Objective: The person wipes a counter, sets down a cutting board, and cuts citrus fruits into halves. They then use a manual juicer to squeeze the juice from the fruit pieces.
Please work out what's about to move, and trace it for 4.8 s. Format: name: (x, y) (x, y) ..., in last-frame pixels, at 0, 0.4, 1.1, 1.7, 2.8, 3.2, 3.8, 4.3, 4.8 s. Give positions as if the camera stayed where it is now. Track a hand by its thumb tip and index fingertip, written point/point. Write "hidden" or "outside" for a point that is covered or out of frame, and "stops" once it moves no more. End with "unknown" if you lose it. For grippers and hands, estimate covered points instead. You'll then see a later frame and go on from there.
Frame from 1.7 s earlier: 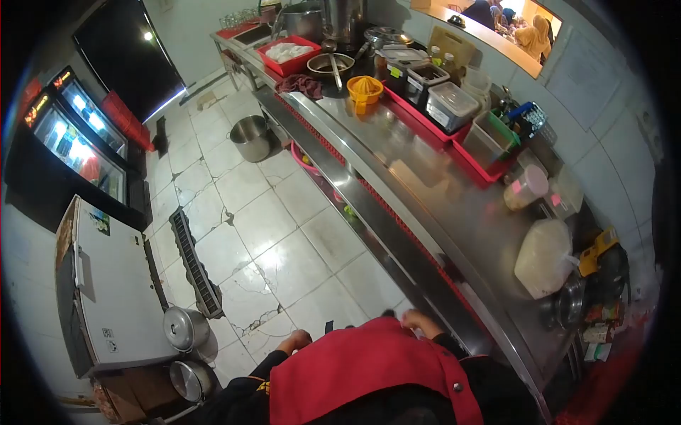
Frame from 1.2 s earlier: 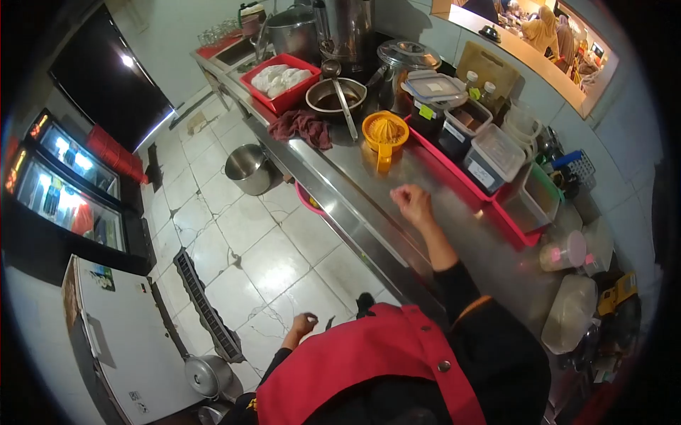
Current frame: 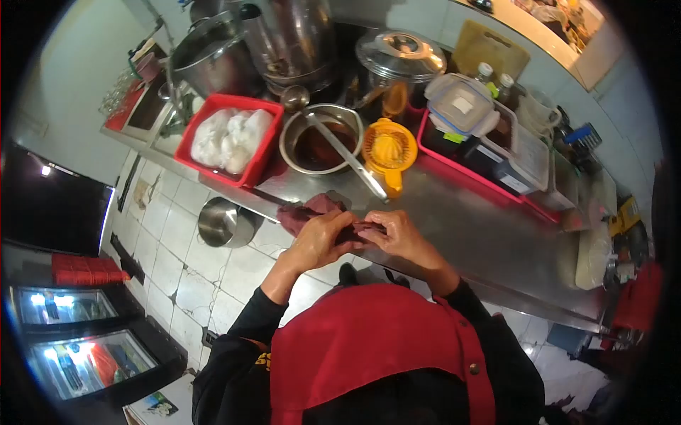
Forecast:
maroon cloth: (322, 216) (457, 246) (469, 230) (463, 228) (478, 188) (478, 188) (478, 188) (478, 188) hidden
yellowish cutting board: (490, 53) (490, 53) (490, 53) (490, 53) (585, 85) (507, 235) (454, 227) stops
left hand: (351, 239)/(356, 225) (412, 237)/(420, 225) (429, 260)/(431, 245) (428, 253)/(436, 224) (427, 245)/(434, 222) (462, 228)/(462, 208) (428, 236)/(423, 207) unknown
right hand: (366, 234)/(367, 223) (497, 237)/(496, 227) (486, 274)/(485, 259) (531, 172)/(530, 164) unknown

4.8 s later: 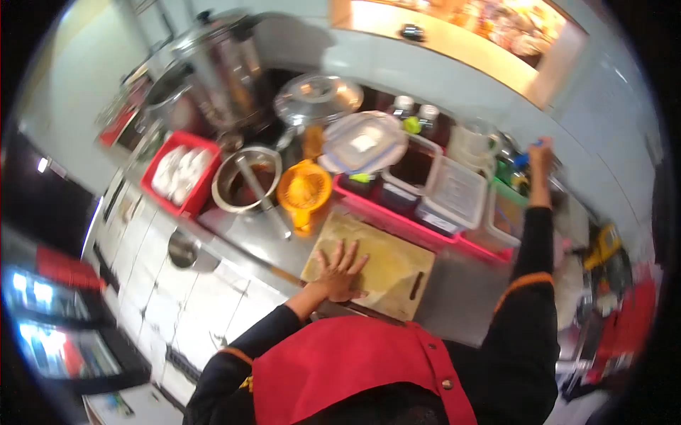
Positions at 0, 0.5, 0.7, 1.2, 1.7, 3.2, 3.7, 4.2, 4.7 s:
blue-handled knife: (527, 155) (511, 243) (427, 260) (375, 265) (389, 268) stops
green citrus fruit: hidden hidden hidden hidden hidden hidden (242, 275) (232, 293) (226, 299)
orange-yellow citrus fruit: hidden hidden hidden hidden hidden hidden (256, 284) (267, 288) (229, 300)
left hand: (363, 295)/(363, 254) (348, 282)/(352, 265) (306, 286)/(307, 271) (264, 337)/(264, 326) (225, 335)/(224, 330) (261, 286)/(259, 274) (240, 278)/(238, 272) (221, 292)/(232, 289) (216, 300)/(227, 294)
right hand: (533, 144)/(540, 136) (566, 267)/(563, 247) (470, 262)/(471, 260) (377, 269)/(381, 267) (246, 300)/(246, 295) (267, 288)/(272, 274) (255, 291)/(261, 284) (270, 290)/(267, 285) (245, 269)/(237, 259)

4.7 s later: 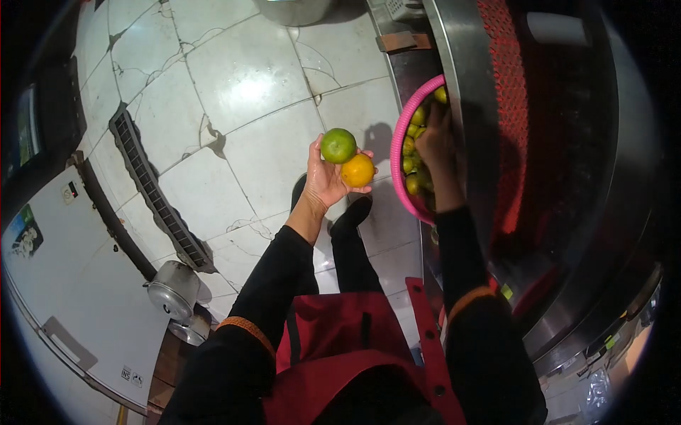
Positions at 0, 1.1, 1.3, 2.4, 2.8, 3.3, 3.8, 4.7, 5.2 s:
blue-handled knife: (544, 362) (544, 362) (544, 362) (554, 370) (544, 383) (551, 372) (543, 383) (565, 368) (546, 381)
yellow-green citrus fruit: hidden (564, 420) (574, 389) (560, 383) (561, 376) (557, 370) (558, 376) stops
green citrus fruit: (338, 146) (509, 422) (560, 403) (573, 354) stops
orange-yellow citrus fruit: (358, 170) (560, 370) (579, 398) (591, 339) stops
left hand: (317, 134)/(359, 146) outside/(526, 420) (553, 422)/(572, 407) (551, 379)/(566, 371) (557, 374)/(563, 362) (555, 367)/(560, 354) (555, 374)/(560, 361) stops
right hand: (420, 123)/(433, 100) (568, 414)/(571, 401) (571, 383)/(579, 379) (534, 386)/(544, 385) (522, 401)/(532, 400) (526, 395)/(533, 391) (529, 400)/(537, 394) (548, 387)/(551, 384) (532, 399)/(533, 395)

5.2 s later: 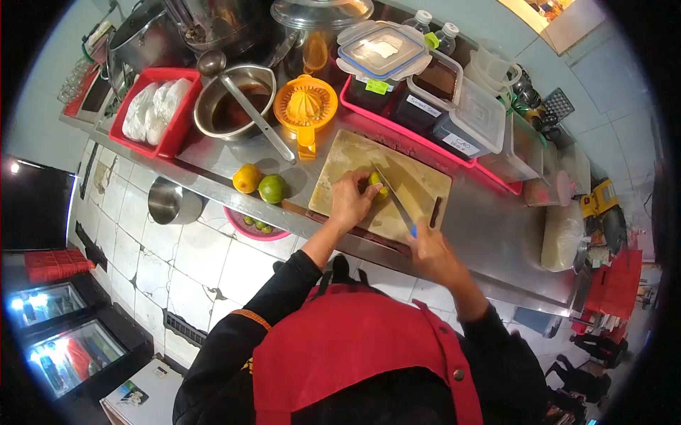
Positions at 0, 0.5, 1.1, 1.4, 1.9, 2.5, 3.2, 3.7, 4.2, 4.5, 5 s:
blue-handled knife: (396, 202) (392, 204) (371, 176) (385, 200) (367, 177) (384, 199) (414, 226) (415, 211) (387, 192) (393, 197) (374, 186)
yellow-green citrus fruit: (378, 183) (378, 182) (374, 184) (377, 183) (376, 182) (377, 186) (386, 186) (410, 182) stops
green citrus fruit: (272, 189) (272, 189) (272, 189) (272, 189) (272, 189) (272, 189) (272, 189) (272, 189) (279, 191) (363, 190) (368, 182)
left hand: (379, 187)/(366, 175) (378, 187)/(365, 175) (377, 188)/(366, 177) (377, 187)/(365, 175) (383, 190)/(365, 174) (369, 194)/(360, 183) (378, 184)/(372, 173) (373, 188)/(371, 171) (291, 202)/(274, 178) (372, 200)/(358, 174) (372, 189)/(356, 175)
right hand: (408, 231)/(416, 225) (405, 239)/(413, 232) (387, 203)/(391, 193) (395, 226)/(402, 215) (384, 213)/(393, 206) (402, 224)/(406, 216) (427, 246)/(431, 239) (420, 238)/(426, 226) (392, 221)/(398, 204) (401, 224)/(406, 203) (392, 224)/(395, 215)

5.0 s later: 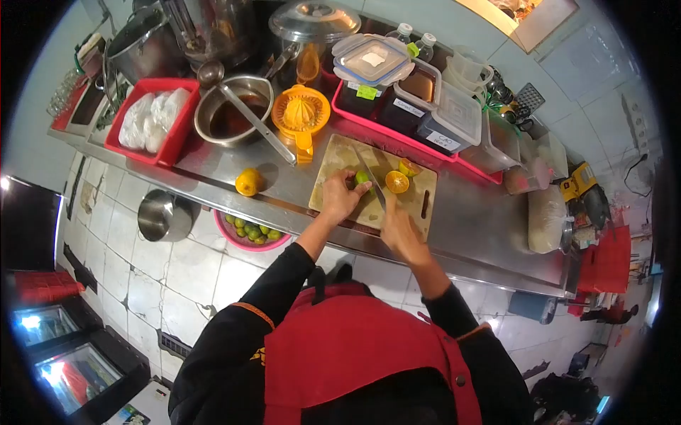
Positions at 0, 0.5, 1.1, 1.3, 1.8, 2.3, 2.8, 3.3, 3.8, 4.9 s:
blue-handled knife: (371, 178) (367, 174) (356, 161) (386, 205) (376, 196) (350, 170) (354, 176) (377, 196) (377, 206) (375, 189)
green citrus fruit: (363, 180) (362, 178) (362, 178) (363, 180) (362, 179) (359, 178) (362, 180) (362, 182) (382, 178) (388, 167)
orange-yellow citrus fruit: (249, 182) (249, 182) (249, 182) (249, 182) (249, 182) (249, 182) (249, 182) (249, 182) (249, 182) (343, 188)
left hand: (368, 184)/(351, 173) (364, 181)/(348, 172) (366, 181)/(352, 173) (365, 183)/(351, 176) (363, 182)/(352, 175) (368, 182)/(350, 175) (366, 193)/(353, 178) (356, 186)/(346, 176) (394, 161)/(390, 153) (347, 186)/(332, 174)
right hand: (388, 215)/(390, 206) (391, 209)/(389, 200) (380, 193)/(377, 182) (403, 229)/(403, 219) (386, 223)/(389, 210) (369, 204)/(376, 196) (378, 206)/(382, 200) (392, 217)/(395, 211) (384, 222)/(389, 215) (391, 223)/(391, 206)

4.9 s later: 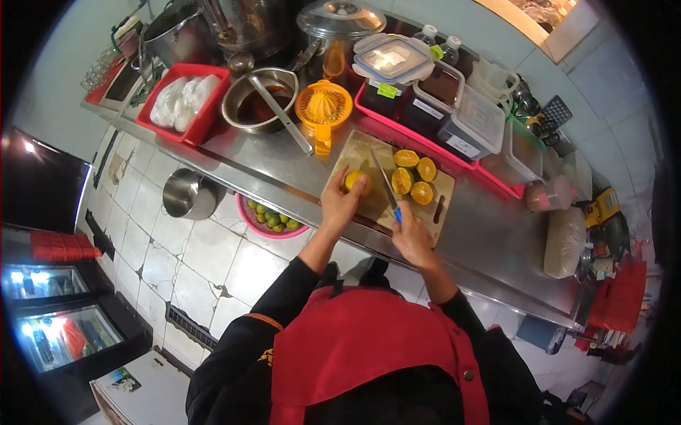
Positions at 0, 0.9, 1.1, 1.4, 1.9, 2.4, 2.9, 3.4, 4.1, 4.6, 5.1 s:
blue-handled knife: (386, 186) (372, 150) (388, 186) (370, 155) (376, 164) (376, 169) (391, 200) (391, 199) (375, 174) (452, 204) (457, 215)
orange-yellow citrus fruit: (356, 183) (375, 177) (376, 178) (375, 177) (378, 178) (377, 179) (379, 178) (377, 176) (377, 180) stops
left hand: (359, 180)/(347, 167) (381, 185)/(369, 176) (378, 180)/(367, 172) (378, 184)/(367, 173) (379, 183)/(367, 172) (380, 184)/(368, 170) (378, 179)/(367, 171) (375, 176)/(363, 172) (378, 194)/(364, 175) (371, 196)/(367, 177) (376, 203)/(372, 173)
right hand: (399, 222)/(400, 205) (386, 190)/(389, 179) (405, 223)/(407, 210) (390, 188)/(389, 181) (397, 199)/(396, 183) (401, 211)/(401, 196) (404, 230)/(408, 217) (398, 223)/(403, 219) (394, 207)/(396, 199) (445, 225)/(453, 218) (416, 200)/(416, 165)

